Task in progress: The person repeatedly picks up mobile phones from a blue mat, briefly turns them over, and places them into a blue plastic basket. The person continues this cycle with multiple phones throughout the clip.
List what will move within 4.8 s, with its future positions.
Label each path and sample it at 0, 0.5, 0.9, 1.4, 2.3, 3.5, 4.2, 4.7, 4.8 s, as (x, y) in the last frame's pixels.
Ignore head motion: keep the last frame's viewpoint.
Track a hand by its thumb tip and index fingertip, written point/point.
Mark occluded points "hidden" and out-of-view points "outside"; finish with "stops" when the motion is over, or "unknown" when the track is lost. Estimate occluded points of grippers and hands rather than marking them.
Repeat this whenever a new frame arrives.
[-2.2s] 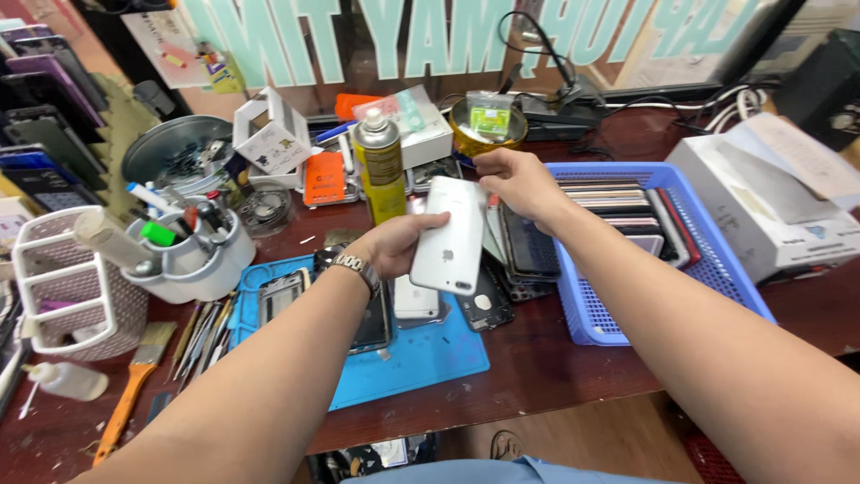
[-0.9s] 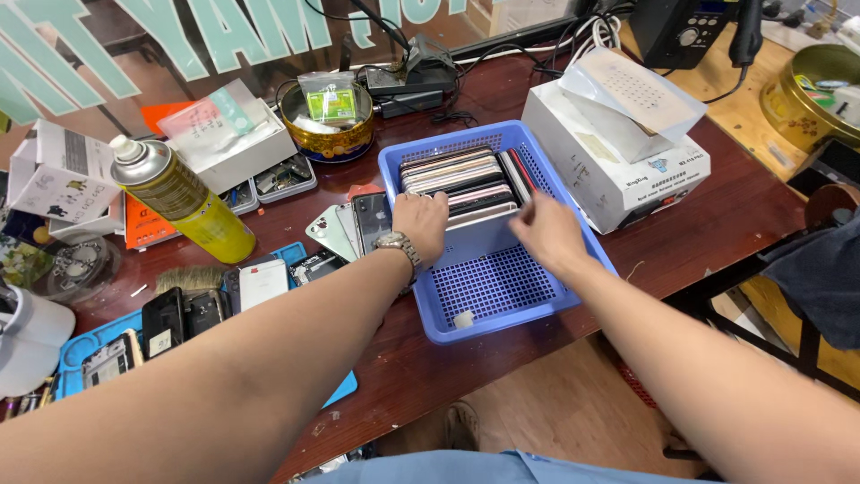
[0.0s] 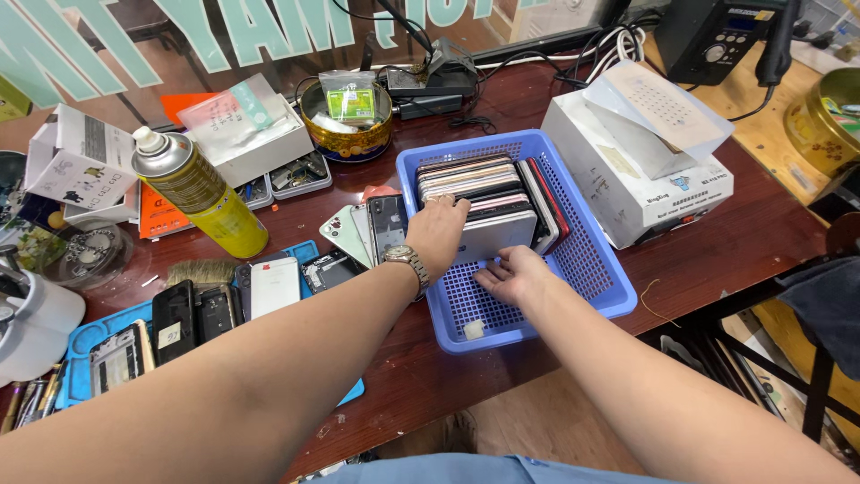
white iPhone Plus with dual camera: (496, 238) (476, 241) (476, 241) (476, 241) (476, 241) (476, 241) (476, 241) hidden hidden
small silver iPhone with red sticker: (274, 286) (274, 286) (274, 286) (291, 295) (328, 315) stops
dark navy phone: hidden hidden hidden (231, 282) (268, 295) (367, 239) (508, 214) (468, 253) (468, 254)
left hand: (448, 240)/(461, 209) (395, 228)/(384, 209) (223, 280)/(225, 281) (258, 303)/(269, 300) (255, 285)/(266, 285) (279, 235)/(335, 250) (390, 185)/(436, 212) (441, 258)/(442, 241) (441, 250)/(443, 237)
right hand: (502, 250)/(495, 256) (445, 183)/(434, 195) (309, 249)/(307, 258) (303, 290)/(303, 283) (275, 325)/(283, 306) (386, 240)/(371, 242) (514, 216)/(485, 212) (484, 246)/(476, 239) (482, 243)/(470, 233)

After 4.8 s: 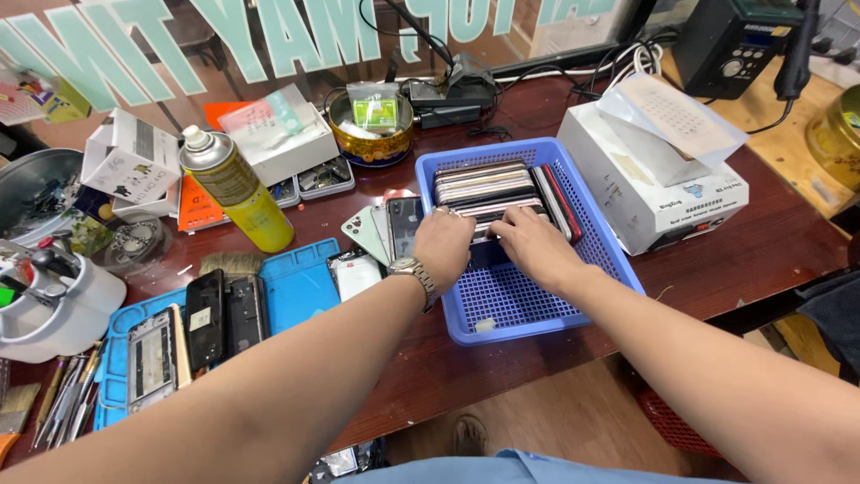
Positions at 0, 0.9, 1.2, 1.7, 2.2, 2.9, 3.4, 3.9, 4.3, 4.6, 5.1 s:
dark navy phone: (489, 254) (499, 254) (482, 255) (513, 249) stops
black iPhone X: (403, 226) (403, 226) (408, 237) (404, 223) (404, 236) (310, 270) (305, 281) (249, 330) stops
left hand: (464, 249)/(466, 236) (463, 238)/(468, 233) (377, 217)/(369, 219) (390, 256)/(389, 259) (397, 244)/(395, 250) (294, 293)/(296, 299) (289, 311)/(277, 317) (287, 278)/(281, 298) (259, 283)/(286, 287) (266, 280)/(294, 276) (262, 278)/(303, 276)
right hand: (504, 243)/(493, 233) (534, 242)/(530, 222) (484, 215)/(486, 204) (397, 262)/(402, 252) (407, 238)/(414, 221) (325, 294)/(337, 272) (319, 308)/(335, 290) (272, 301)/(272, 298) (297, 284)/(300, 280) (309, 282)/(317, 274) (310, 283)/(325, 270)

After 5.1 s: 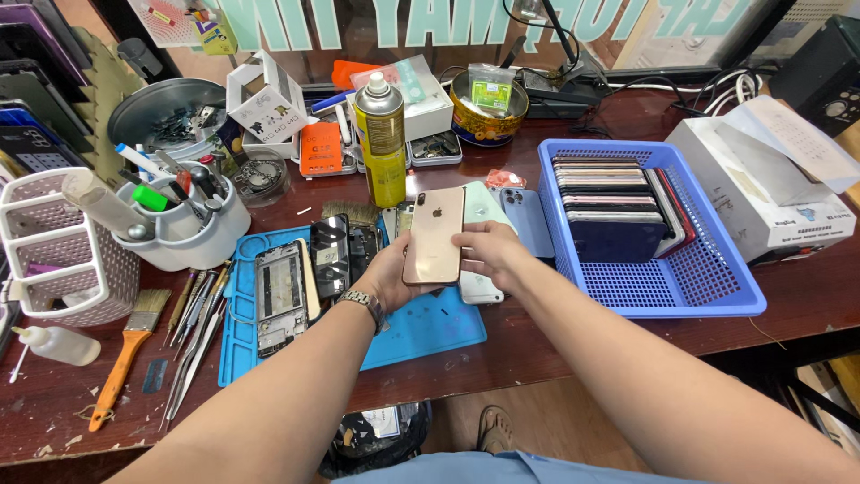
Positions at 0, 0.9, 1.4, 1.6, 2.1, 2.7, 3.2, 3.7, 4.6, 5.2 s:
gold iPhone: (435, 235) (506, 221) (715, 193) (723, 188) (701, 135) (615, 156) (608, 158) (625, 156) hidden hidden
mint green iPhone: (484, 206) (484, 206) (484, 206) (484, 206) (484, 206) (484, 206) (484, 206) (484, 206) (480, 215) (467, 212)
black iPhone housing with charging coil: hidden (423, 236) (453, 225) (453, 225) (453, 225) (453, 225) (453, 225) (453, 225) (429, 237) (425, 240)
left hand: (405, 228)/(436, 234) (419, 250)/(400, 229) (614, 202)/(601, 167) (643, 199)/(617, 161) (663, 202)/(626, 160) (679, 227)/(635, 171) (675, 224)/(631, 169) (674, 219)/(632, 164) (435, 233)/(424, 228) (445, 259)/(413, 208)
right hand: (453, 239)/(460, 231) (528, 224)/(521, 213) (731, 203)/(727, 190) (740, 197)/(731, 186) (711, 146)/(708, 135) (629, 153)/(622, 145) (636, 165)/(621, 160) (683, 144)/(663, 140) (498, 216)/(497, 208) (468, 252)/(478, 235)

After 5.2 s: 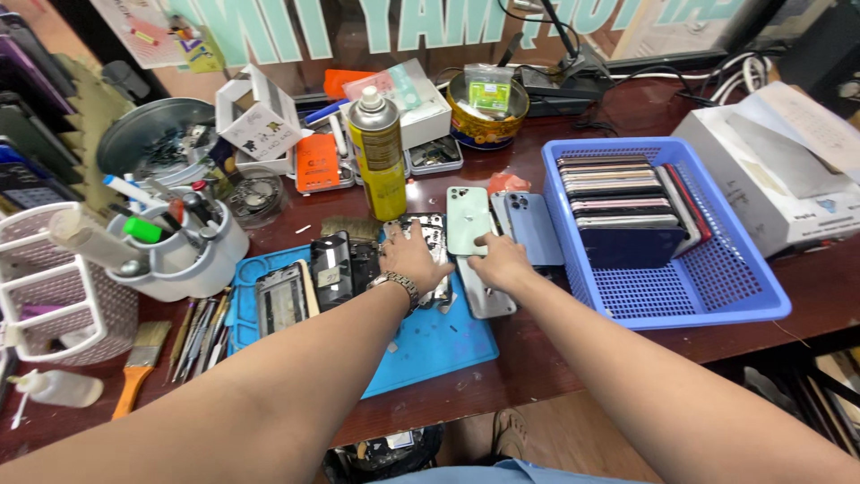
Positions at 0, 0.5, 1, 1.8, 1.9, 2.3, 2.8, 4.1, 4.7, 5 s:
graphite iPhone with stickers: hidden (429, 247) (444, 230) (462, 213) (471, 212) (568, 205) (698, 196) (629, 250) stops
black iPhone housing with charging coil: (425, 255) (404, 261) (403, 265) (435, 273) (435, 273) (435, 273) (435, 273) (435, 273) (433, 263) (443, 271)
left hand: (447, 273)/(411, 220) (420, 245)/(383, 225) (418, 251)/(387, 227) (445, 220)/(454, 210) (447, 219)/(456, 208) (542, 210)/(551, 194) (603, 195)/(595, 184) (562, 207)/(552, 185) (454, 287)/(411, 243) (450, 259)/(442, 239)
right hand: (471, 262)/(480, 243) (438, 277)/(453, 265) (465, 253)/(464, 241) (467, 234)/(473, 220) (504, 217)/(507, 200) (591, 214)/(575, 202) (719, 207)/(704, 194) (594, 198)/(601, 174) (477, 291)/(476, 274) (482, 270)/(473, 265)

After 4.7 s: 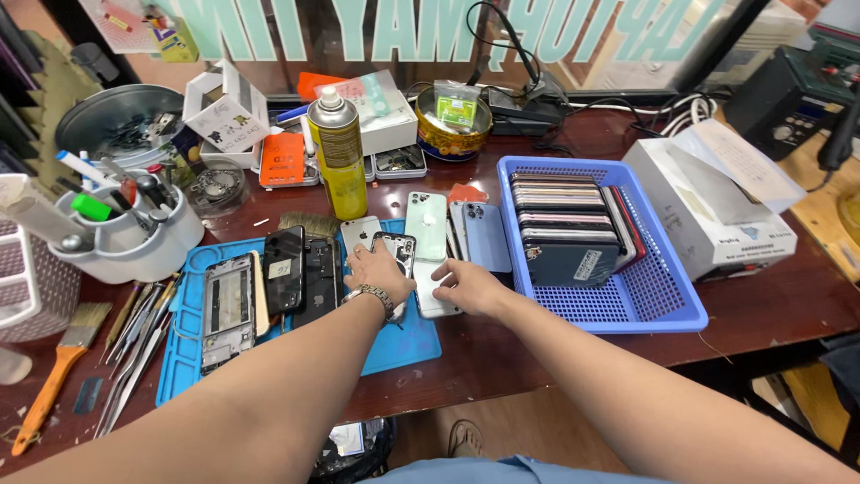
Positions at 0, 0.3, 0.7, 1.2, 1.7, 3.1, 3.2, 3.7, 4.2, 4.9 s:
black iPhone housing with charging coil: (394, 263) (401, 269) (373, 271) (387, 287) (387, 265) stops
silver iPhone Plus with handwritten label: hidden hidden hidden hidden hidden (414, 227) (415, 227) (533, 201) (579, 278) (588, 277)
left hand: (414, 289)/(376, 244) (410, 260)/(406, 242) (365, 259)/(361, 248) (401, 250)/(372, 223) (474, 230)/(476, 237) (397, 238)/(399, 233) (392, 237)/(396, 232) (497, 224)/(505, 214) (571, 248)/(572, 237) (556, 266)/(568, 244)
right hand: (436, 294)/(437, 278) (442, 274)/(435, 270) (453, 285)/(464, 273) (464, 268)/(487, 239) (484, 259)/(499, 221) (457, 272)/(480, 239) (458, 272)/(479, 243) (558, 218)/(557, 198) (632, 275)/(612, 266) (618, 275)/(611, 273)

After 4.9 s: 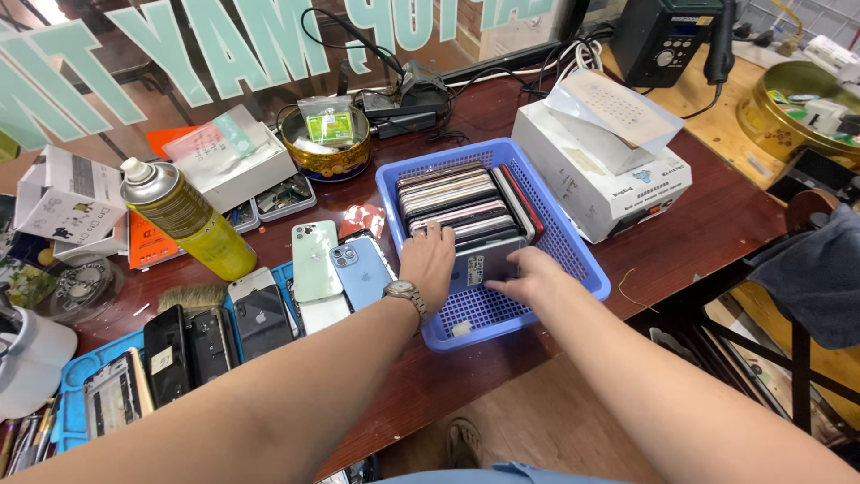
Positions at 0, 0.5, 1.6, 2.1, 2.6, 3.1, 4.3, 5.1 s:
dark blue iPhone Pro Max: hidden hidden hidden (304, 274) (297, 285) (384, 277) (465, 270) (500, 261)
light blue iPhone Pro: (363, 272) (363, 272) (366, 271) (294, 279) (248, 298) (330, 266) (426, 206) (463, 230)
left hand: (436, 271)/(441, 244) (445, 255)/(436, 229) (348, 264)/(349, 278) (320, 270)/(336, 277) (278, 283)/(305, 282) (356, 283)/(371, 267) (415, 174)/(454, 201) (473, 220)/(464, 215)
right hand: (510, 255)/(508, 253) (492, 238)/(489, 240) (371, 265)/(391, 269) (328, 280)/(329, 273) (358, 223)/(352, 218) (453, 232)/(452, 193) (498, 253)/(519, 232) (493, 188)/(487, 189)

